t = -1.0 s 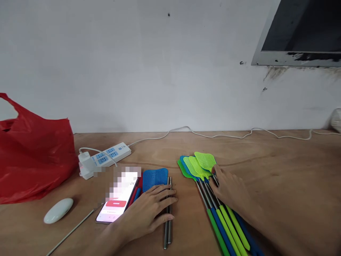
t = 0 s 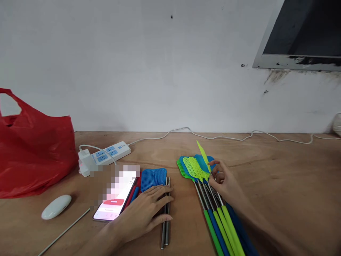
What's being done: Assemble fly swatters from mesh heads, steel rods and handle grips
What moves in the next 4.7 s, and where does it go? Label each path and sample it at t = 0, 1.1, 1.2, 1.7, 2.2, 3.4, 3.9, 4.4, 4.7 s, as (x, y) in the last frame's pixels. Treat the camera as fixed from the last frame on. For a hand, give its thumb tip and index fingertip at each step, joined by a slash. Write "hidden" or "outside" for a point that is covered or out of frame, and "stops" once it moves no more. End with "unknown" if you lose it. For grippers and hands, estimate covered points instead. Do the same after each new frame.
lime mesh swatter head: (203, 154) (225, 171) (225, 171) (234, 179) (240, 171) (249, 161) (217, 155) (180, 184) (171, 202)
lime handle grip: (233, 230) (168, 201) (168, 201) (162, 205) (149, 216) (152, 204) (139, 197) hidden hidden
steel rod: (217, 192) (193, 186) (193, 186) (191, 192) (188, 194) (211, 191) (212, 212) (235, 224) (232, 233)
left hand: (173, 219)/(177, 203) (170, 204)/(171, 205) (171, 204)/(170, 205) (174, 204)/(177, 205) (160, 214)/(168, 215) (160, 198)/(154, 213) (144, 192)/(136, 200) (157, 190)/(157, 166) (154, 194)/(167, 182)
right hand: (210, 176)/(209, 166) (209, 171)/(203, 179) (208, 171)/(202, 178) (209, 181)/(199, 187) (223, 171)/(215, 176) (224, 171)/(221, 178) (211, 170)/(211, 184) (202, 198)/(214, 215) (199, 214)/(213, 231)

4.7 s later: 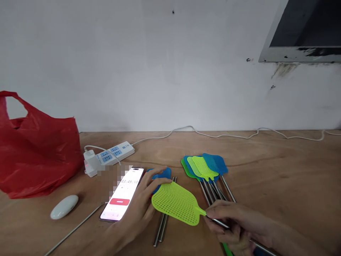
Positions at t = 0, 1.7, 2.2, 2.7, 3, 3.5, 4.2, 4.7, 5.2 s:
lime mesh swatter head: (176, 203) (162, 181) stops
steel rod: (163, 216) (163, 216) (163, 216) (171, 213) (175, 211) (176, 213) (177, 215) (173, 215) (177, 216)
steel rod: (166, 215) (166, 215) (166, 215) (175, 211) (179, 209) (178, 206) (180, 207) stops
steel rod: (242, 235) (238, 212) (240, 213) (239, 210) (239, 208) (215, 208) (195, 210) (183, 211) (185, 213)
right hand: (206, 215)/(222, 233) (209, 178)/(212, 194) (210, 179)/(213, 196) (212, 175)/(210, 191) (215, 173)/(211, 188) (207, 180)/(207, 171) (193, 189)/(190, 186) (214, 176)/(210, 179) (217, 180)/(221, 184)

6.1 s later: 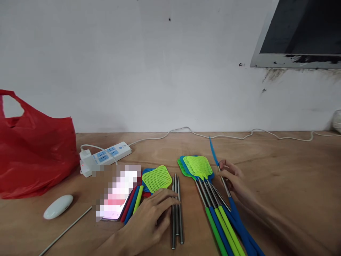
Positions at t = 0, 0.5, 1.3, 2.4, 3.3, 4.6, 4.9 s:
blue mesh swatter head: (214, 151) (192, 173) (177, 189) (156, 180) (166, 176) (154, 176) (154, 176)
blue handle grip: (239, 224) (265, 231) (240, 194) (260, 198) hidden (182, 200) (180, 199)
steel rod: (225, 183) (224, 199) (210, 191) (204, 188) (203, 196) (202, 179) (197, 181)
left hand: (169, 210)/(184, 208) (160, 188)/(163, 173) (160, 190)/(160, 194) (149, 176)/(148, 181) (160, 163)/(157, 172) (171, 190)/(173, 196) (182, 203)/(181, 204)
right hand: (216, 170)/(222, 169) (210, 187)/(211, 187) (202, 197)/(196, 194) (213, 193)/(206, 193) (191, 191)/(196, 201) (210, 166)/(207, 172) (206, 171)/(199, 171)

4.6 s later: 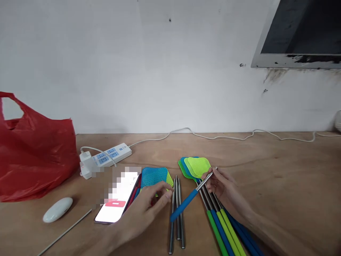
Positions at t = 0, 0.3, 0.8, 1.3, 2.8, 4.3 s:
blue handle grip: (184, 205) (182, 203) (175, 211) (147, 212) hidden hidden
steel rod: (204, 182) (199, 184) (198, 192) (207, 186) (193, 194) (186, 187)
left hand: (173, 193)/(174, 199) (184, 207)/(182, 208) (182, 211)/(175, 223) (150, 199)/(142, 211) (173, 204)/(173, 210) (163, 198)/(161, 209)
right hand: (212, 168)/(208, 174) (208, 174)/(201, 173) (210, 177)/(207, 179) (213, 169)/(211, 172) (205, 189)/(204, 188) (213, 177)/(211, 174)

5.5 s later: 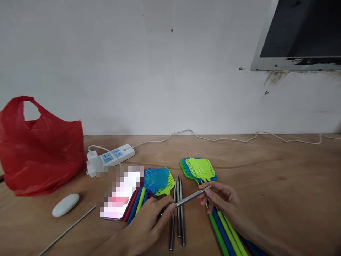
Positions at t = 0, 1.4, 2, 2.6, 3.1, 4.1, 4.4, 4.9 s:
steel rod: (191, 197) (184, 217) stops
green mesh swatter head: (184, 169) (184, 169) (186, 169) (188, 169) (194, 137) (237, 167) (234, 168) (228, 171)
green handle grip: (218, 234) (218, 234) (217, 237) (228, 241) (227, 203) (180, 198) (175, 196) (169, 203)
steel rod: (204, 198) (204, 198) (202, 196) (206, 195) (208, 168) (204, 183) (201, 181) (193, 188)
left hand: (176, 205)/(173, 221) (169, 217)/(178, 220) (163, 229)/(192, 218) (164, 226)/(192, 217) (169, 222)/(189, 216) (173, 206)/(176, 205) (169, 203)/(172, 205) (176, 204)/(180, 201)
right hand: (207, 189)/(200, 187) (203, 198)/(201, 197) (204, 211)/(204, 211) (211, 206)/(209, 202) (214, 178)/(215, 167) (214, 175)/(208, 177) (217, 175)/(209, 176) (207, 179)/(206, 179)

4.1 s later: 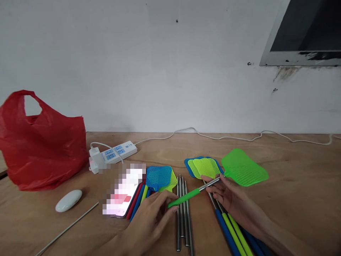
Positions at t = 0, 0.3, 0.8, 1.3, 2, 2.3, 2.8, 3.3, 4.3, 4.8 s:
green mesh swatter head: (244, 168) (240, 169) (234, 172) (255, 162) (232, 174) (233, 176) (243, 155) (230, 155) (180, 204) (160, 173)
green handle grip: (184, 198) (179, 196) (172, 203) (156, 208) (166, 206) (170, 208) (162, 201) (149, 216) stops
steel rod: (209, 183) (206, 182) (198, 189) (196, 187) (193, 192) (194, 195) (210, 192) (208, 199) (230, 225) (242, 219)
left hand: (176, 206)/(179, 204) (172, 203)/(175, 204) (180, 204)/(183, 201) (169, 207)/(176, 201) (180, 203)/(181, 202) (185, 205)/(179, 220) (170, 195)/(163, 210) (152, 193)/(143, 209) (163, 192)/(173, 192) (156, 165)/(159, 175)
right hand: (219, 175)/(213, 177) (222, 175)/(214, 176) (212, 179)/(210, 179) (225, 171)/(226, 172) (219, 174)/(207, 183) (204, 187)/(197, 189) (224, 168)/(223, 173) (215, 168)/(215, 179) (203, 210)/(218, 234) (206, 192)/(216, 210)

